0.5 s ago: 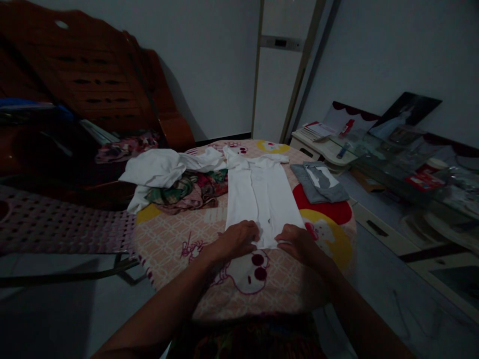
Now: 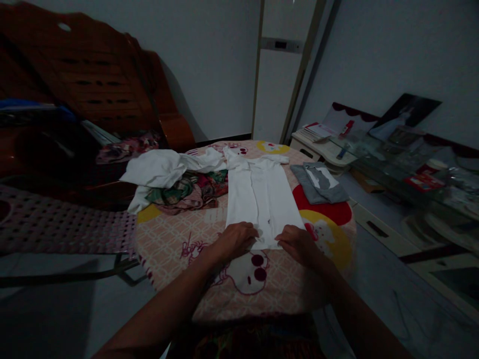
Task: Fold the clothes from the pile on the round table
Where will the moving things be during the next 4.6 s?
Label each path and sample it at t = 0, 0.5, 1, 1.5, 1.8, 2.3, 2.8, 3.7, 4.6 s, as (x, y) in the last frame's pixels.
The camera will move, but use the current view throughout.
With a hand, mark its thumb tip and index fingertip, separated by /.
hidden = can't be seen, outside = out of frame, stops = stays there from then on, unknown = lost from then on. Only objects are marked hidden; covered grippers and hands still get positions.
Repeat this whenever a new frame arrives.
white T-shirt: (262, 199) (262, 200) (262, 200) (261, 199) (262, 199) (260, 187) (259, 184) (261, 209) (260, 211)
left hand: (253, 240)/(257, 241) (252, 242)/(255, 244) (252, 233)/(251, 238) (248, 252)/(250, 242) (243, 247)/(249, 239) (241, 190)/(245, 190) (245, 211)/(250, 209) (249, 208)/(254, 207) (234, 171)/(233, 164)
right hand: (281, 242)/(278, 245) (280, 243)/(278, 246) (280, 241)/(276, 244) (287, 246)/(280, 239) (293, 250)/(283, 244) (288, 193)/(281, 192) (278, 210)/(271, 204) (277, 216)/(275, 218) (288, 177)/(286, 173)

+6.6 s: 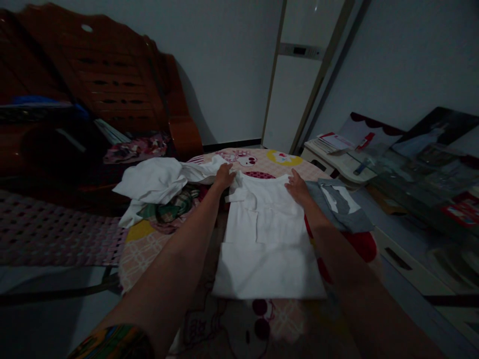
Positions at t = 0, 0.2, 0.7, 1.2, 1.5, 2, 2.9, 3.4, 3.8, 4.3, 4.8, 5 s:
left hand: (232, 173)/(232, 166) (227, 179)/(228, 174) (231, 192)/(230, 191) (238, 184)/(239, 182) (258, 188)/(260, 189) (227, 182)/(230, 178) (238, 174)/(235, 174) (238, 174)/(236, 165) (235, 171)/(233, 174) (237, 174)/(239, 172) (248, 196)/(249, 188) (249, 198)/(251, 189)
right hand: (286, 185)/(285, 172) (277, 193)/(272, 190) (289, 201)/(283, 201) (267, 201)/(265, 190) (256, 209)/(256, 189) (267, 187)/(270, 190) (275, 191)/(274, 195) (281, 196)/(277, 193) (281, 196)/(277, 194) (282, 194)/(279, 193) (284, 193)/(283, 191) (284, 189)/(282, 186)

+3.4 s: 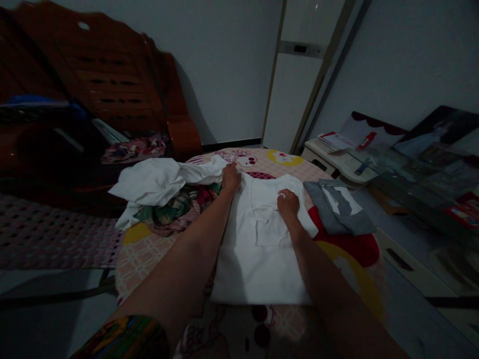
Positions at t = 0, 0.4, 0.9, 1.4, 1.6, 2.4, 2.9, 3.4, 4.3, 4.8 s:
left hand: (237, 175)/(236, 166) (235, 172)/(233, 175) (236, 175)/(238, 173) (248, 197)/(248, 189) (248, 200)/(251, 190) (254, 202)/(255, 196) (263, 218)/(268, 206) (263, 218)/(267, 205) (293, 235)/(302, 220) (292, 221)/(296, 216)
right hand: (282, 197)/(277, 194) (282, 197)/(277, 195) (282, 195)/(279, 194) (284, 194)/(283, 192) (284, 190)/(282, 187) (263, 227)/(262, 228) (310, 206)/(305, 209) (302, 220)/(309, 224) (296, 206)/(300, 215) (305, 206)/(307, 209)

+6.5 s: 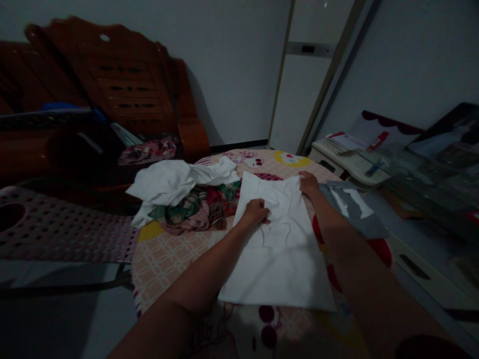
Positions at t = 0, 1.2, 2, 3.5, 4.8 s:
left hand: (270, 212)/(267, 210) (262, 203)/(272, 196) (257, 203)/(260, 190) (260, 215)/(263, 213) (257, 226)/(261, 226)
right hand: (300, 180)/(295, 175) (295, 179)/(294, 176) (290, 183)/(287, 181) (290, 248)/(287, 238) (300, 231)/(296, 230)

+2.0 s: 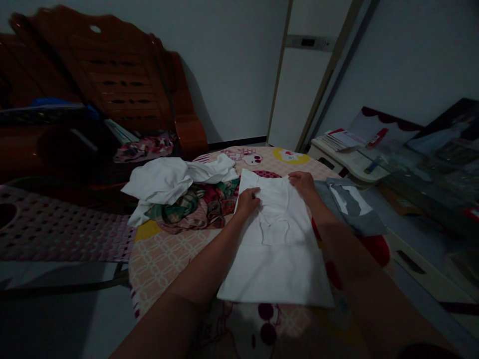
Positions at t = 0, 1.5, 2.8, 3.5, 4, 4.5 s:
white T-shirt: (274, 230) (273, 231) (274, 231) (273, 207) stops
left hand: (256, 200)/(259, 188) (259, 213)/(262, 211) (256, 224)/(260, 224) (256, 178)/(259, 174) (254, 179)/(256, 177) (259, 192)/(261, 181)
right hand: (289, 180)/(286, 178) (288, 245)/(286, 236) (299, 228)/(295, 227) (291, 180)/(287, 177) (283, 182)/(282, 180) (282, 193)/(281, 185)

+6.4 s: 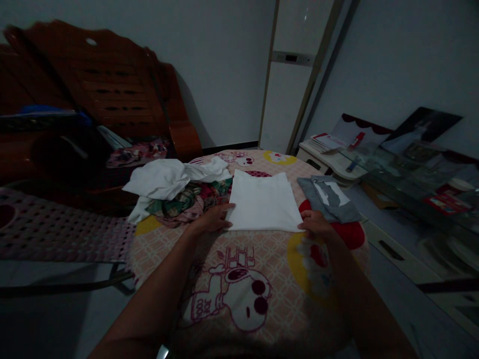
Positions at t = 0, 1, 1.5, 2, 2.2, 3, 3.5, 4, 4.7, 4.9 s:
right hand: (298, 227)/(299, 221) (283, 177)/(287, 173) unknown

